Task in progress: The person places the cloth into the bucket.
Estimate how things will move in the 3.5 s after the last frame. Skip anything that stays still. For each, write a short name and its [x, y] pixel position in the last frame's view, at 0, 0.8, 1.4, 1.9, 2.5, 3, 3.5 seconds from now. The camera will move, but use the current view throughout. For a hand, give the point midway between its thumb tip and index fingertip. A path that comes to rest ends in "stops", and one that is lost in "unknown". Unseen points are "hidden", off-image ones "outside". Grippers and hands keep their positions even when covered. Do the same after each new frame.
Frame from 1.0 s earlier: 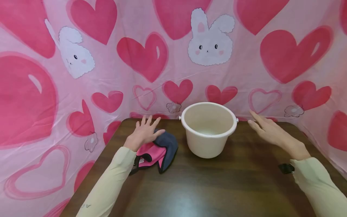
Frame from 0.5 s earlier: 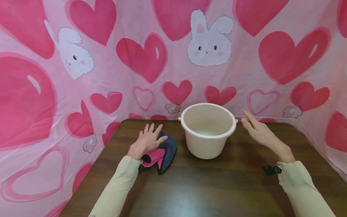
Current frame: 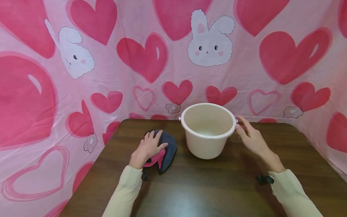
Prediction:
pink and dark gray cloth: [160, 152] [158, 152] [159, 154] [158, 152] [161, 144] [161, 130] [160, 118]
left hand: [164, 138] [161, 152] [159, 152] [159, 143] [157, 133] [154, 122] [153, 110]

